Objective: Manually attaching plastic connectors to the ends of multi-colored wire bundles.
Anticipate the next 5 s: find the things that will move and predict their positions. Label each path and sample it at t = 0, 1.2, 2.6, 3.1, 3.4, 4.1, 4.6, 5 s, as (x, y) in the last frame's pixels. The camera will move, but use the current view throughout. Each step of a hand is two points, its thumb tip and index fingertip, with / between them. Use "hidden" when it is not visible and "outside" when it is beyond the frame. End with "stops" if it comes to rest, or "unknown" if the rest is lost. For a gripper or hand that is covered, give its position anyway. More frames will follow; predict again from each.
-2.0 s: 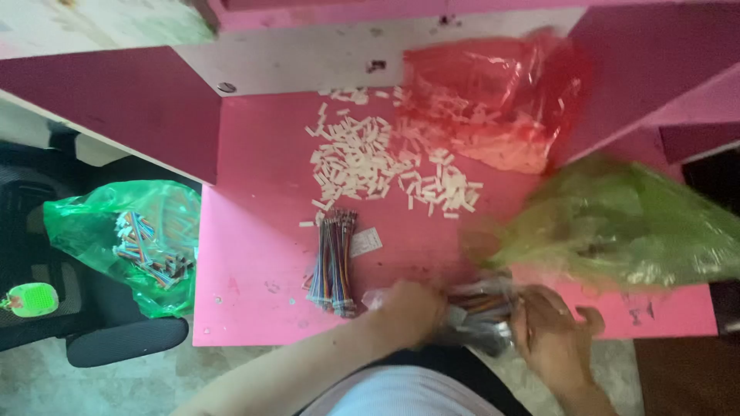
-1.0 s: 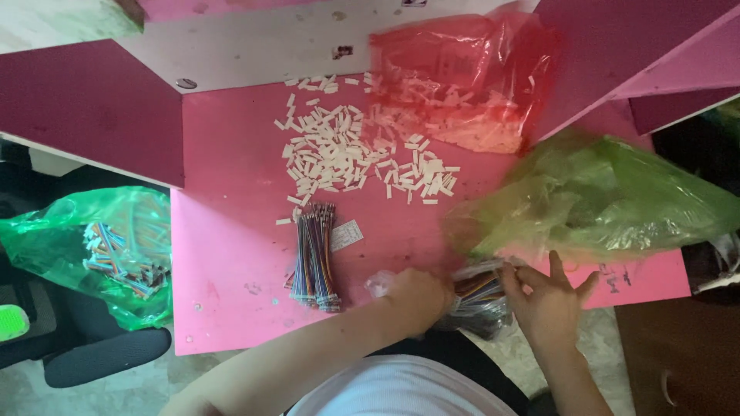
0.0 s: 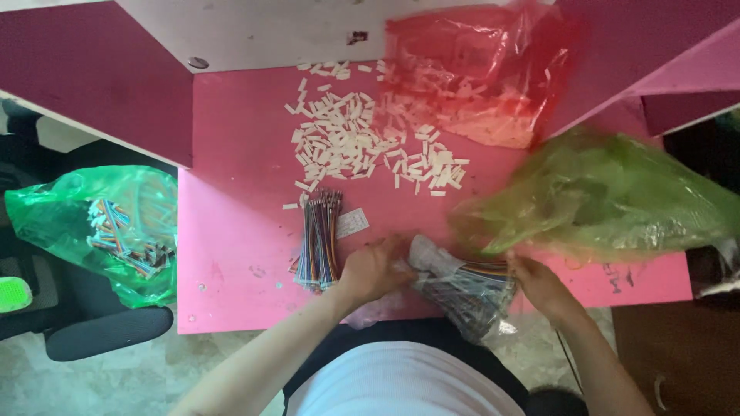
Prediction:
clear plastic bag: (460, 298) (462, 296) (513, 316) (459, 324) (476, 329) (452, 307) (222, 269) (156, 328)
multi-colored wire bundle: (460, 300) (430, 256) (406, 253) stops
multi-colored wire bundle: (476, 277) (463, 250) (538, 241) stops
printed paper wrapper: (423, 275) (410, 227) (372, 244) stops
printed paper wrapper: (430, 254) (442, 226) (458, 241) stops
left hand: (412, 274)/(407, 236) (430, 311)/(422, 309) (451, 269)/(458, 276) (460, 269)/(469, 267) (481, 305)/(469, 312) (424, 226)/(428, 229) (224, 266)/(217, 244) (191, 316)/(136, 339)
right hand: (511, 253)/(512, 256) (464, 298)/(524, 265) (567, 312)/(546, 288) (486, 338)/(489, 328) (487, 304)/(482, 306) (431, 309)/(430, 289) (412, 319)/(405, 296) (499, 302)/(487, 294)

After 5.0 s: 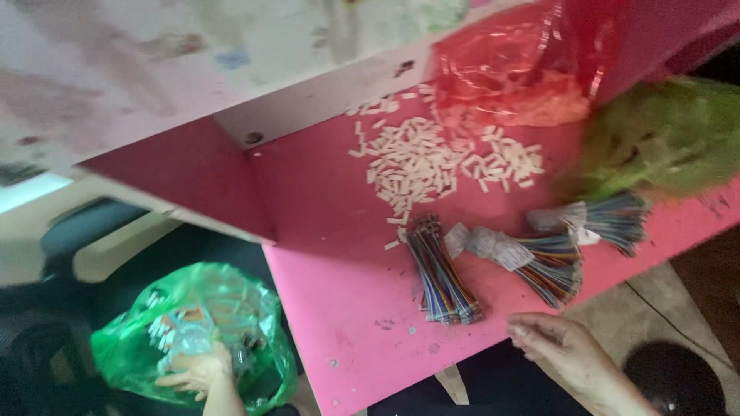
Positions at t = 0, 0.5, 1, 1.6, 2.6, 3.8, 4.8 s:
clear plastic bag: (197, 342) (208, 337) (176, 257) stops
multi-colored wire bundle: (530, 260) (533, 256) (498, 293) (459, 318) (451, 330) (469, 270) (379, 264)
printed paper wrapper: (497, 247) (474, 247) (500, 242) (433, 257) (404, 279) (502, 216) (406, 237)
left hand: (227, 333)/(177, 353) (225, 352)/(163, 337) (400, 272)/(392, 251) (428, 274)/(418, 266) (376, 242)/(379, 233) (390, 233)/(385, 223) (399, 229)/(402, 214)
right hand: (526, 329)/(514, 321) (485, 275)/(475, 227) (507, 252)/(482, 253) (441, 272)/(434, 259) (415, 302)/(396, 279) (456, 251)/(450, 264) (396, 281)/(397, 242)

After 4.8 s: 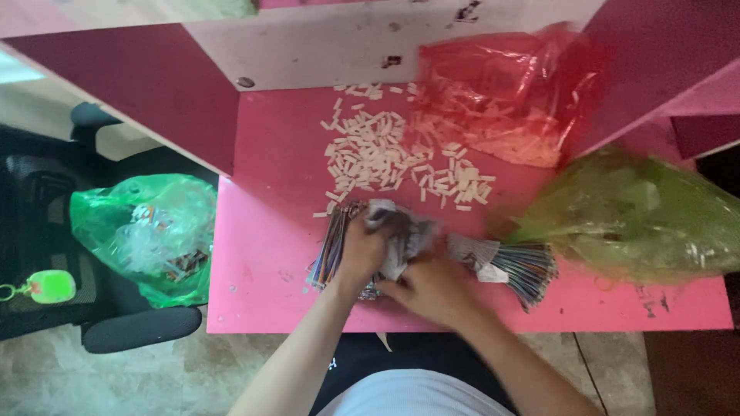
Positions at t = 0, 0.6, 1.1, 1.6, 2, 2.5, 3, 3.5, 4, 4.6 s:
multi-colored wire bundle: (376, 260) (405, 247) stops
multi-colored wire bundle: (509, 266) (473, 271) (465, 297) (465, 304) (466, 312) (472, 311) (486, 331) (481, 316) (478, 312) (451, 264)
printed paper wrapper: (399, 233) (415, 246) (425, 240) (422, 243) (404, 291) (403, 259) (400, 277) (419, 228) (388, 215) (334, 183)
printed paper wrapper: (476, 257) (469, 223) (447, 237) (443, 247) (441, 257) (442, 251) (439, 270) (443, 260) (434, 228) (372, 159)
left hand: (393, 226)/(396, 211) (435, 237)/(421, 227) (428, 258)/(432, 236) (426, 266)/(428, 240) (424, 257)/(433, 252) (411, 244)/(405, 218) (426, 227)/(417, 221) (443, 267)/(445, 234) (401, 183)/(404, 180) (320, 157)/(322, 158)
right hand: (387, 278)/(391, 239) (475, 224)/(462, 226) (439, 262)/(433, 234) (439, 265)/(431, 237) (438, 253)/(426, 244) (437, 261)/(428, 253) (438, 290)/(428, 279) (466, 253)/(429, 284) (488, 323)/(421, 284) (430, 262)/(438, 238)

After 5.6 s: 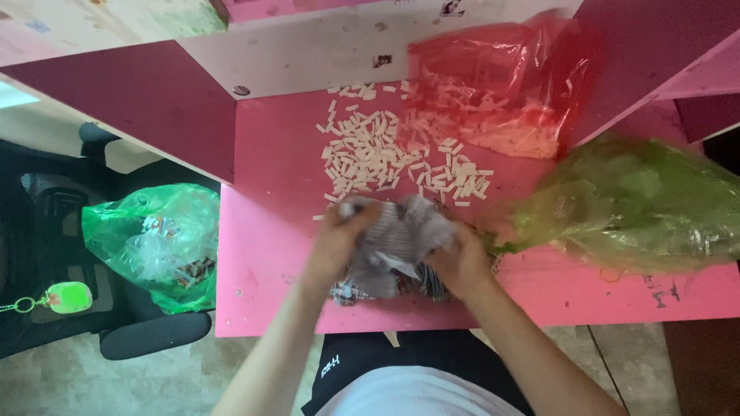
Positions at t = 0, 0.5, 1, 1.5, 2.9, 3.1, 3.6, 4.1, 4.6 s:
printed paper wrapper: (376, 245) (423, 257) (431, 316) (435, 293) hidden hidden hidden hidden hidden
printed paper wrapper: (421, 231) (435, 266) (450, 316) (451, 297) hidden hidden hidden hidden hidden
red plastic bag: (497, 88) (497, 88) (497, 88) (497, 88) (497, 88) (497, 88) (497, 88) (481, 110) (430, 100)
left hand: (373, 210)/(376, 204) (397, 237)/(391, 207) (411, 269)/(410, 237) (408, 264)/(417, 243) (302, 230)/(297, 218) (289, 231)/(296, 230) (291, 222)/(280, 208) (295, 205)/(278, 194) (407, 102)/(377, 56)
right hand: (444, 224)/(430, 211) (438, 241)/(437, 238) (419, 282)/(399, 263) (422, 261)/(417, 259) (478, 207)/(470, 198) (501, 190)/(494, 180) (580, 146)/(579, 134) (550, 94)/(550, 85) (470, 66)/(455, 49)

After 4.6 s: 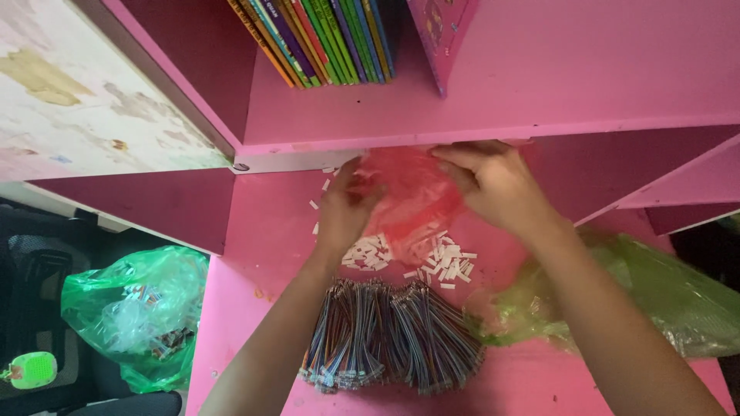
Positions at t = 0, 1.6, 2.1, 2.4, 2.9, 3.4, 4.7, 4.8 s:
red plastic bag: (410, 199) hidden hidden (630, 245) stops
pile of white plastic connectors: (382, 248) (382, 248) (424, 231) (426, 252) (426, 253) (420, 239) (401, 245) (401, 245)
left hand: (391, 193)/(364, 150) (344, 266)/(344, 249) (357, 222)/(356, 214) (356, 206)/(351, 200) (380, 205)/(377, 212) (399, 181)/(394, 180) (333, 338)/(326, 335) (330, 340)/(323, 336)

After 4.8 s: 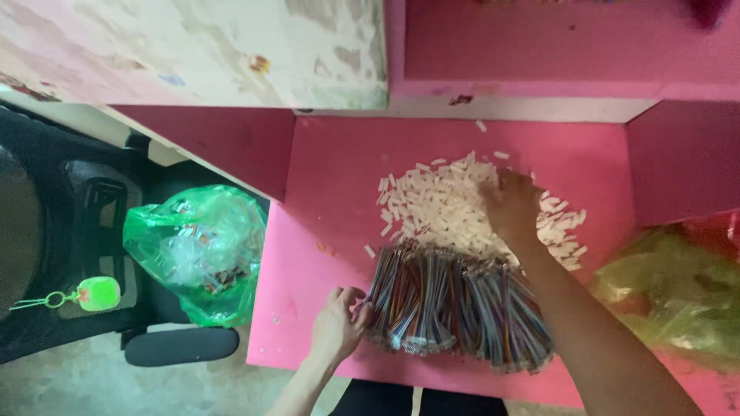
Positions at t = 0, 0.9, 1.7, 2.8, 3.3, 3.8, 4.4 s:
handful of white plastic connectors: hidden (483, 223) (450, 377) (456, 361) (451, 370) (449, 368) hidden
single rainbow ribbon cable: hidden hidden (414, 283) (367, 391) stops
left hand: (370, 303)/(361, 298) (393, 329)/(389, 328) (400, 336)/(393, 304) (404, 345)/(416, 348) (402, 342)/(411, 345) (405, 348)/(417, 349) (406, 351)/(417, 355)
right hand: (481, 185)/(500, 172) (491, 199)/(488, 204) (420, 339)/(426, 358) (435, 304)/(438, 347) (428, 310)/(437, 351) (427, 311)/(424, 334) (412, 313)/(401, 315)

